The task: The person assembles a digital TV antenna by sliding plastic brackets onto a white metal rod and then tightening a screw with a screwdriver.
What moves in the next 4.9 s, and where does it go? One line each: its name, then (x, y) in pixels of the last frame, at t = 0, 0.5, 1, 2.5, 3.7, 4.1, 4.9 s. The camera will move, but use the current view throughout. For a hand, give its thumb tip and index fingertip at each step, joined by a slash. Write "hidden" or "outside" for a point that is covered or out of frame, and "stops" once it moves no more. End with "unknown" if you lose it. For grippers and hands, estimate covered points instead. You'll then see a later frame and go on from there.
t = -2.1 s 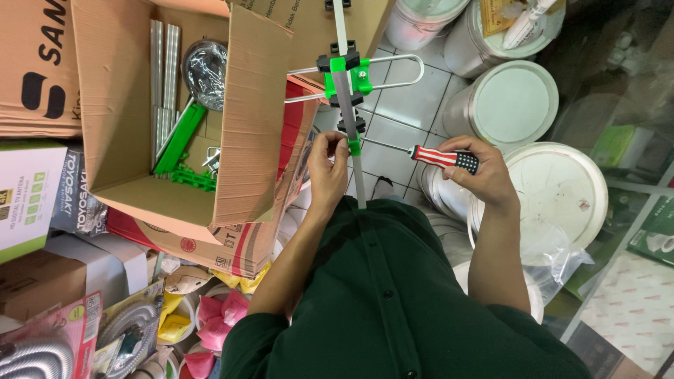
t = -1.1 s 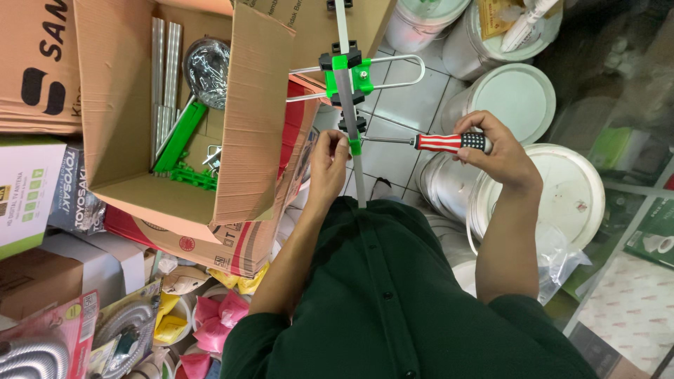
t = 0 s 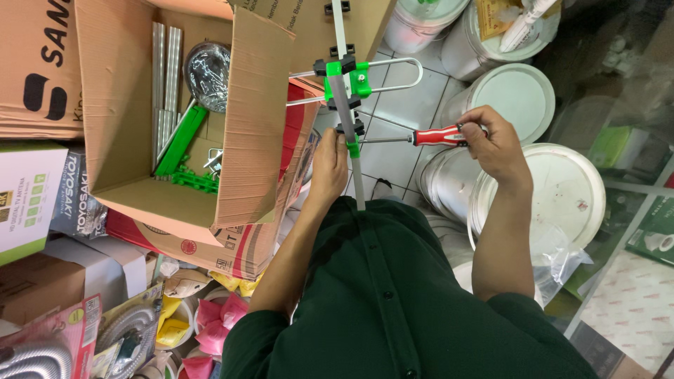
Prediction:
right hand: (461, 126)/(459, 121) (458, 134)/(461, 121) (455, 143)/(461, 122) (457, 130)/(458, 123) (461, 135)/(465, 117) (463, 128)/(464, 122) (462, 126)/(464, 118)

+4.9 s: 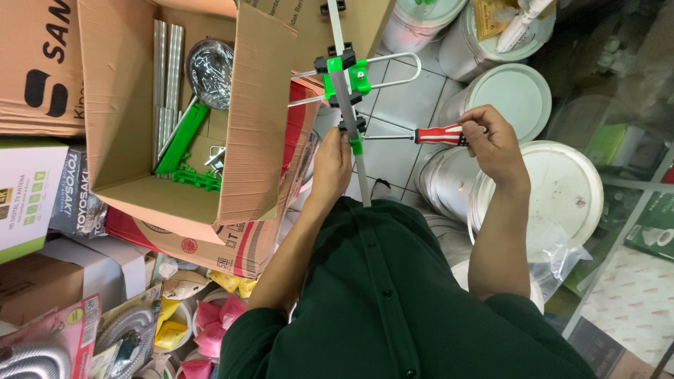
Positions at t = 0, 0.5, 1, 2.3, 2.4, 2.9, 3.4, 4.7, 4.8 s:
screwdriver with stars-and-stripes handle: (428, 136) (428, 134) (428, 135) (437, 137) (436, 137) (447, 135) (433, 136) (429, 135) (428, 134)
left hand: (347, 135)/(346, 140) (347, 136)/(344, 143) (348, 138)/(346, 143) (348, 151)/(343, 130) (360, 160)/(349, 132) (373, 158)/(362, 132) (372, 158)/(365, 136) (378, 168)/(356, 140) (377, 167)/(356, 139)
right hand: (462, 125)/(464, 118) (464, 131)/(467, 117) (467, 124)/(465, 116) (473, 130)/(473, 125) (473, 129)/(475, 124) (483, 129)/(487, 124) (467, 127)/(470, 125) (461, 134)/(469, 118) (461, 123)/(467, 116)

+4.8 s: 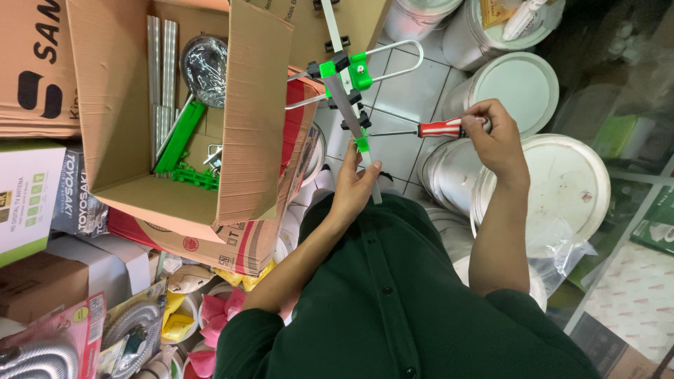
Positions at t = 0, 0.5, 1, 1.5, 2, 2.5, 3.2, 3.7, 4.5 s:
left hand: (378, 163)/(357, 135) (377, 164)/(357, 133) (376, 164)/(356, 134) (375, 164)/(356, 133) (368, 160)/(351, 131) stops
right hand: (464, 118)/(470, 111) (459, 134)/(468, 116) (461, 132)/(465, 118) (459, 122)/(461, 116) (452, 140)/(458, 120) (454, 132)/(456, 124) (454, 126)/(452, 120) (449, 129)/(456, 117) (453, 124)/(455, 116)

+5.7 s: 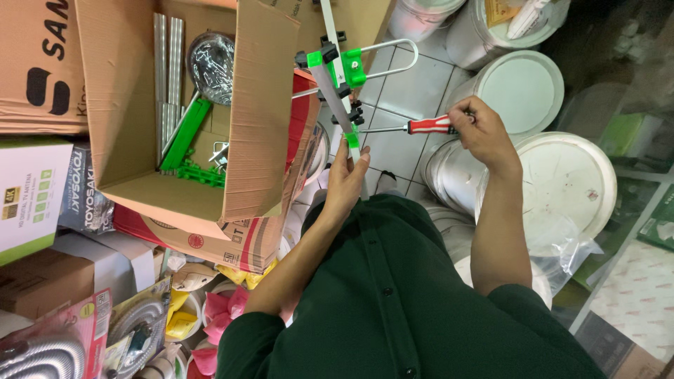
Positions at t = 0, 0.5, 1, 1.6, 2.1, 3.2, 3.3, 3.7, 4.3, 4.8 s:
left hand: (366, 157)/(349, 132) (367, 157)/(350, 130) (366, 157)/(349, 131) (367, 158)/(349, 131) (366, 157)/(349, 130) (366, 157)/(350, 130) (366, 157)/(348, 129) (365, 157)/(348, 130) (348, 149)/(337, 130) (339, 139)/(338, 133)
right hand: (449, 116)/(453, 115) (447, 128)/(455, 112) (452, 114)/(452, 109) (452, 116)/(456, 115) (450, 123)/(455, 112) (451, 113)/(453, 122) (453, 113)/(453, 123) (453, 124)/(452, 117) (463, 131)/(468, 118) (454, 132)/(458, 118)

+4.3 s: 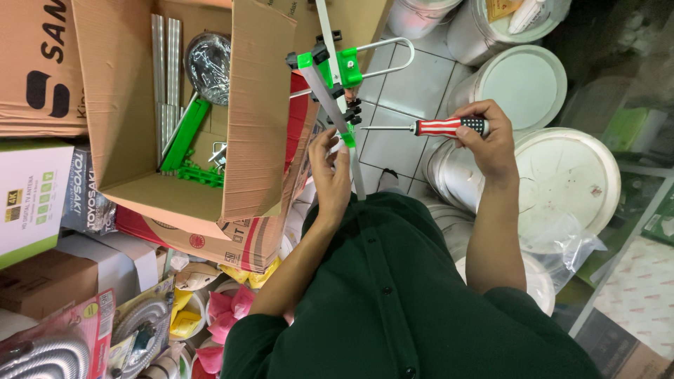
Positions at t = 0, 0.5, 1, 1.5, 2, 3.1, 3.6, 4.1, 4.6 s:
left hand: (345, 149)/(334, 130) (336, 138)/(335, 133) (336, 138)/(336, 136) (337, 137)/(336, 137) (336, 136)/(337, 135) (349, 156)/(339, 133) (354, 158)/(342, 136) stops
right hand: (460, 130)/(465, 116) (451, 130)/(455, 117) (452, 129)/(455, 116) (457, 121)/(458, 107) (460, 104)/(458, 111) (449, 123)/(452, 115) (447, 123)/(449, 117) stops

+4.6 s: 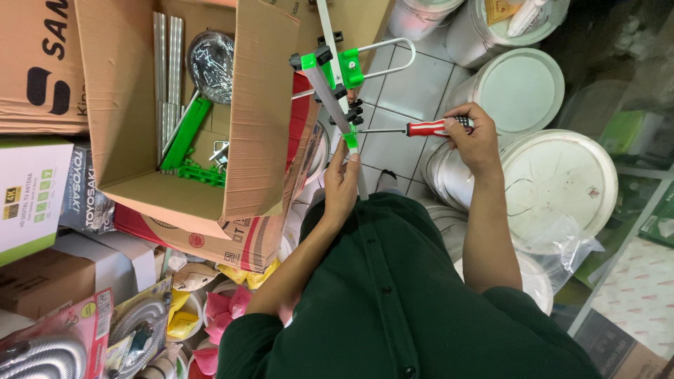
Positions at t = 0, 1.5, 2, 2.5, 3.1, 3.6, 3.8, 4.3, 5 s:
screwdriver with stars-and-stripes handle: (418, 128) (418, 122) (463, 98) (423, 119) (309, 187) (233, 165) (261, 147) outside outside
TV antenna rod with green and black brackets: (337, 71) (339, 71) (337, 70) (325, 74) (325, 74) (325, 74) (325, 74) (330, 54) (346, 59)
left hand: (356, 156)/(344, 134) (357, 155)/(345, 133) (355, 157)/(341, 134) (324, 183)/(309, 163) (293, 213)/(288, 197) (268, 211)/(252, 183) (264, 202)/(248, 169) (293, 83)/(295, 37) (296, 15)/outside
right hand: (447, 120)/(449, 118) (448, 111)/(454, 107) (502, 106)/(491, 105) (429, 159)/(407, 130) (339, 224)/(327, 187) (291, 197)/(299, 141) (331, 178)/(341, 116) (415, 51)/outside (346, 7)/outside

